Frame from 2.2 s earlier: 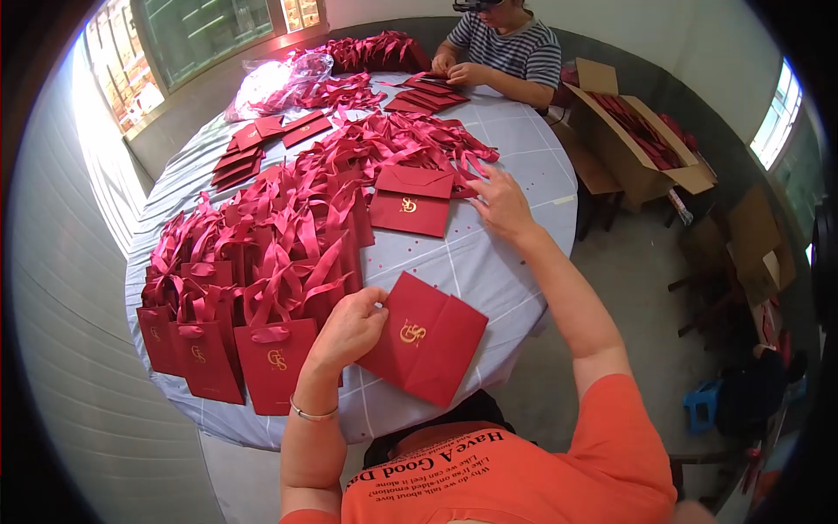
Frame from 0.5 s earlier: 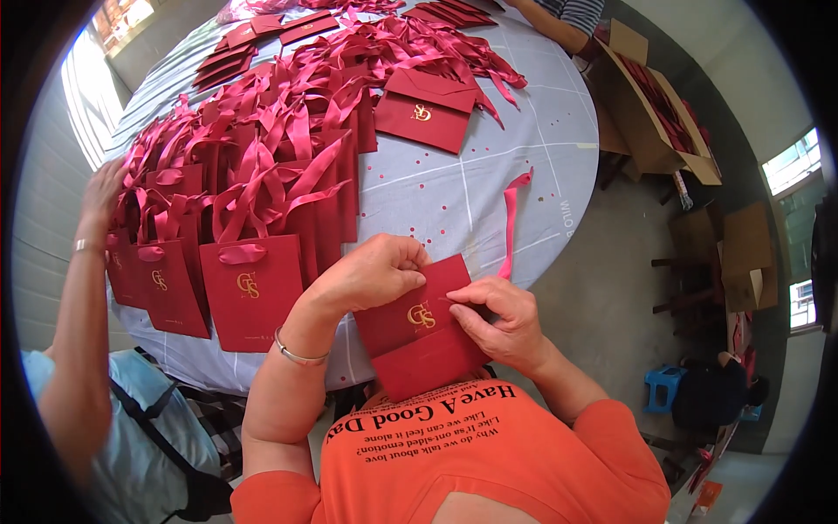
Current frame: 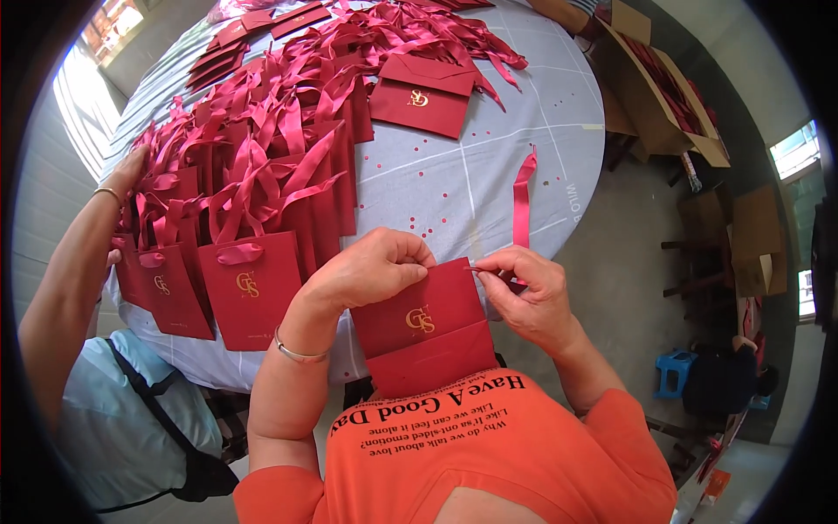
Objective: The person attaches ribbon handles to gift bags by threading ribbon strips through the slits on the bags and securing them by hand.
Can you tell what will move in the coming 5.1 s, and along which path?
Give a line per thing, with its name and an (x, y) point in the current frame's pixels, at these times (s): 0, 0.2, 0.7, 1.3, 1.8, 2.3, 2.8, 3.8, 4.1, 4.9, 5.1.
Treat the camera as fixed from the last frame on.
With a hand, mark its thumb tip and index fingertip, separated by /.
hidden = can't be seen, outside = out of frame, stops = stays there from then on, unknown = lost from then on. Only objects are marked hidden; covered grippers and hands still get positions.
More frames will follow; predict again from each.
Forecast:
red gift bag with gold logo: (424, 327) (428, 327) (429, 331) (429, 330) (431, 334) (428, 337) (438, 345) (432, 334) (431, 331) (432, 322) (429, 319)
pink satin ribbon strip: (521, 210) (519, 212) (519, 214) (516, 216) (515, 218) (514, 211) (506, 272) (464, 276) (473, 270) (468, 259) (457, 255)
left hand: (424, 273)/(429, 273) (432, 271)/(438, 275) (432, 277)/(446, 281) (433, 278)/(448, 276) (432, 277)/(443, 276) (443, 283)/(437, 276) (451, 312)/(442, 296) (435, 283)/(425, 272) (433, 283)/(425, 271) (430, 270)/(424, 260) (425, 263)/(417, 255)
right hand: (485, 276)/(484, 267) (481, 274)/(479, 265) (483, 282)/(481, 276) (477, 288)/(470, 285) (468, 292)/(467, 290) (458, 272)/(455, 262) (454, 296)/(426, 290) (481, 248)/(479, 225) (493, 261)/(495, 240) (424, 188)/(431, 178) (473, 242)/(478, 220)

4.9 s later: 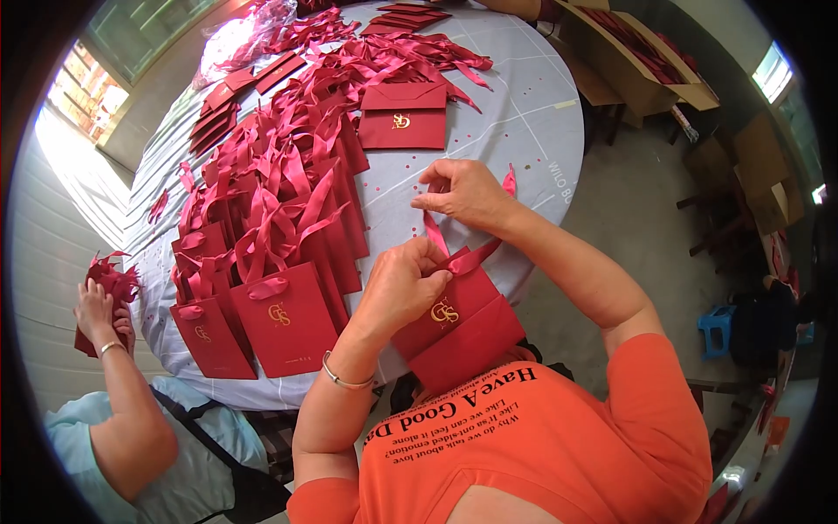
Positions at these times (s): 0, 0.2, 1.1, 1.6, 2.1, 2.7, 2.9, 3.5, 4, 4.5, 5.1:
red gift bag with gold logo: (453, 321) (451, 318) (455, 320) (444, 328) (463, 316) (475, 311) (475, 311) (471, 318) (469, 321) (464, 324) (460, 329)
pink satin ribbon strip: (477, 257) (464, 254) (455, 239) (446, 270) (456, 260) (454, 252) (452, 251) (443, 254) (450, 255) (451, 254) (470, 249)
left hand: (442, 273)/(435, 265) (436, 268)/(428, 262) (439, 272)/(433, 262) (412, 276)/(434, 262) (425, 271)/(433, 259) (422, 283)/(433, 272) (423, 281)/(432, 275) (425, 281)/(431, 278) (423, 283)/(430, 281) (426, 281)/(431, 277) (418, 276)/(421, 272)
right hand: (422, 202)/(427, 191) (475, 239)/(475, 218) (502, 229)/(482, 194) (463, 246)/(458, 243) (469, 265)/(466, 260) (478, 251)/(480, 246) (477, 251)/(477, 247) (465, 270)/(453, 263) (460, 277)/(458, 273) (462, 281)/(455, 280) (436, 284)/(443, 283)

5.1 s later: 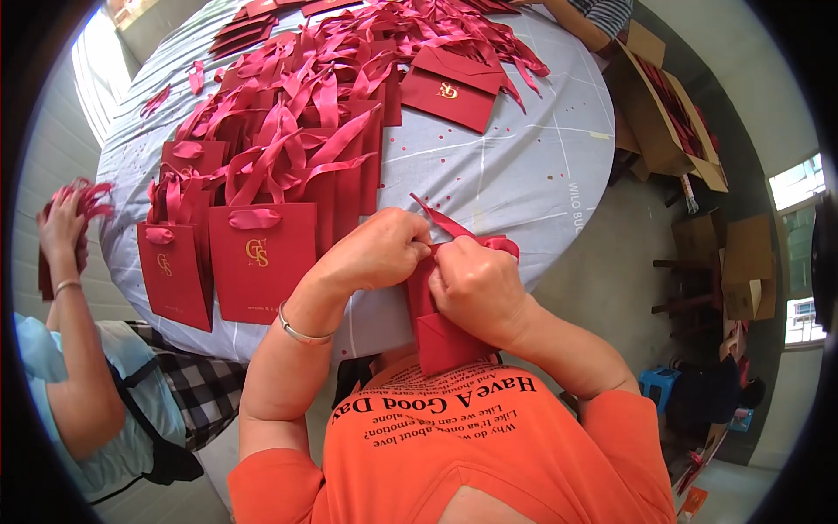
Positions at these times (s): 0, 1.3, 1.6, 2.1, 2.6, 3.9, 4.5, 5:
red gift bag with gold logo: (450, 318) (469, 314) (469, 313) (466, 317) (469, 316) (446, 303) (447, 306) hidden
pink satin ribbon strip: (487, 241) (488, 327) (485, 326) (459, 326) (471, 289) (461, 262) stops
left hand: (422, 251)/(424, 248) (427, 264)/(430, 255) (431, 264)/(435, 256) (429, 280)/(431, 274) (431, 269)/(430, 260) (463, 306)/(430, 200) (460, 307)/(434, 197) unknown
right hand: (440, 266)/(449, 267) (453, 260)/(434, 250) (447, 261)/(431, 251) (442, 256)/(445, 233) (485, 215)/(485, 212) (489, 226)/(499, 206) (472, 210)/(478, 198) (527, 218)/(535, 219)

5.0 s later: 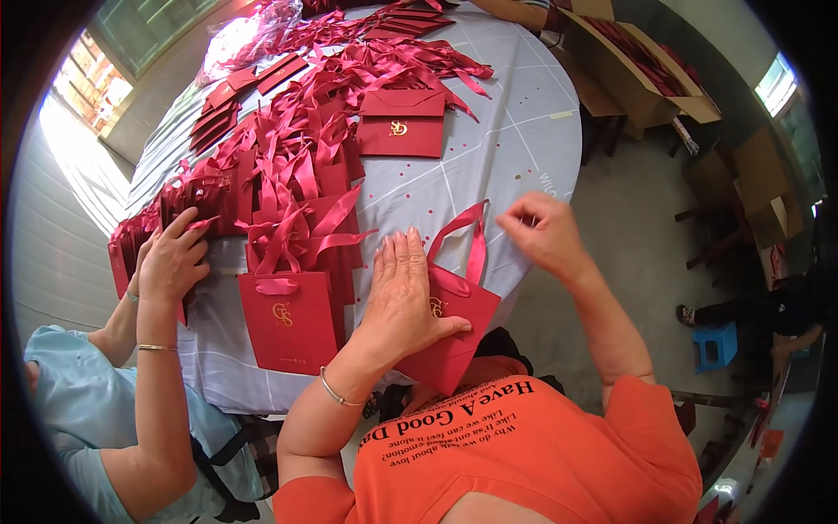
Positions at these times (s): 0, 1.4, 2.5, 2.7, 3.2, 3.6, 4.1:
red gift bag with gold logo: hidden (447, 330) (442, 333) (440, 335) (444, 331) (443, 326) (465, 300)
pink satin ribbon strip: (452, 280) (451, 284) (442, 243) (439, 246) (451, 284) (451, 277) (468, 241)
right hand: (503, 222)/(512, 220) (481, 280)/(485, 273) (451, 283)/(455, 272) (443, 283)/(450, 279) (484, 280)/(478, 274) (499, 261)/(510, 254) (500, 314)/(494, 310)

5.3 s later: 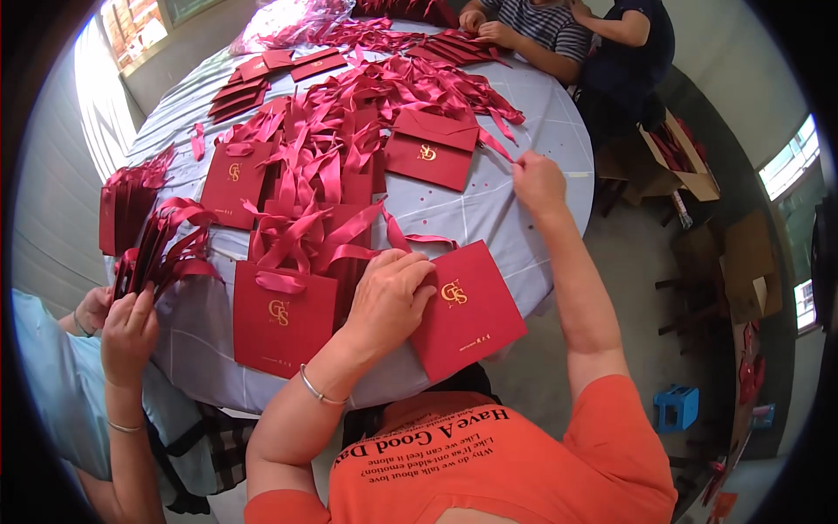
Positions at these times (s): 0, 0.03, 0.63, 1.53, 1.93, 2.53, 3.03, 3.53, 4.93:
red gift bag with gold logo: (461, 310) (460, 312) (444, 328) (443, 366) (442, 363) (441, 371) (445, 375) stops
pink satin ribbon strip: (416, 238) (415, 241) (423, 262) (435, 294) (433, 291) (384, 271) (393, 285) stops
pink satin ribbon strip: (494, 143) (496, 147) (486, 253) (497, 275) (497, 275) (497, 273) (516, 357) (504, 365) (491, 343)
left hand: (428, 291)/(429, 271) (428, 290)/(429, 271) (422, 295)/(416, 283) (432, 322)/(430, 315) (435, 318)/(433, 313) (435, 317)/(435, 313) (445, 334)/(446, 323) (446, 335)/(446, 327) (445, 341)/(447, 330)
right hand: (514, 167)/(521, 165) (521, 168)/(527, 165) (475, 323)/(459, 319) (474, 320)/(471, 311) (472, 320)/(468, 313) (457, 320)/(459, 314) (462, 308)/(449, 313) (456, 310)/(445, 296) (470, 265)/(480, 268)

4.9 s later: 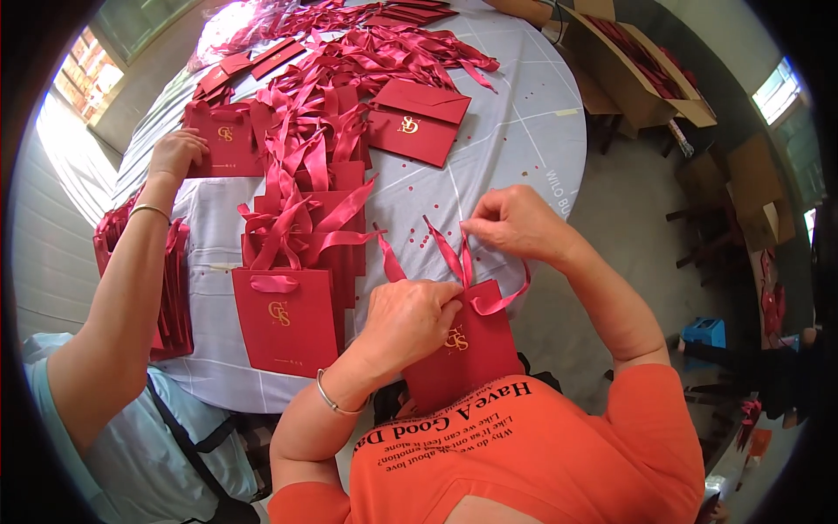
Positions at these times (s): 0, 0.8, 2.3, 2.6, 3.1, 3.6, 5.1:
pink satin ribbon strip: (392, 265) (394, 261) (389, 253) (383, 249) (384, 245) hidden (387, 244)
pink satin ribbon strip: (504, 301) (490, 295) (470, 291) (488, 298) (450, 269) (468, 259) (464, 265)
left hand: (455, 307)/(455, 295) (456, 307)/(459, 294) (435, 298)/(445, 294) (430, 291)/(441, 282) (422, 286)/(436, 277) (412, 296)/(428, 290) (419, 303)/(429, 296)
right hand: (468, 223)/(480, 224) (437, 221)/(449, 217) (483, 305)/(475, 293) (500, 294)/(489, 274) (462, 296)/(451, 288) (483, 277)/(473, 272) (452, 312)/(456, 307)

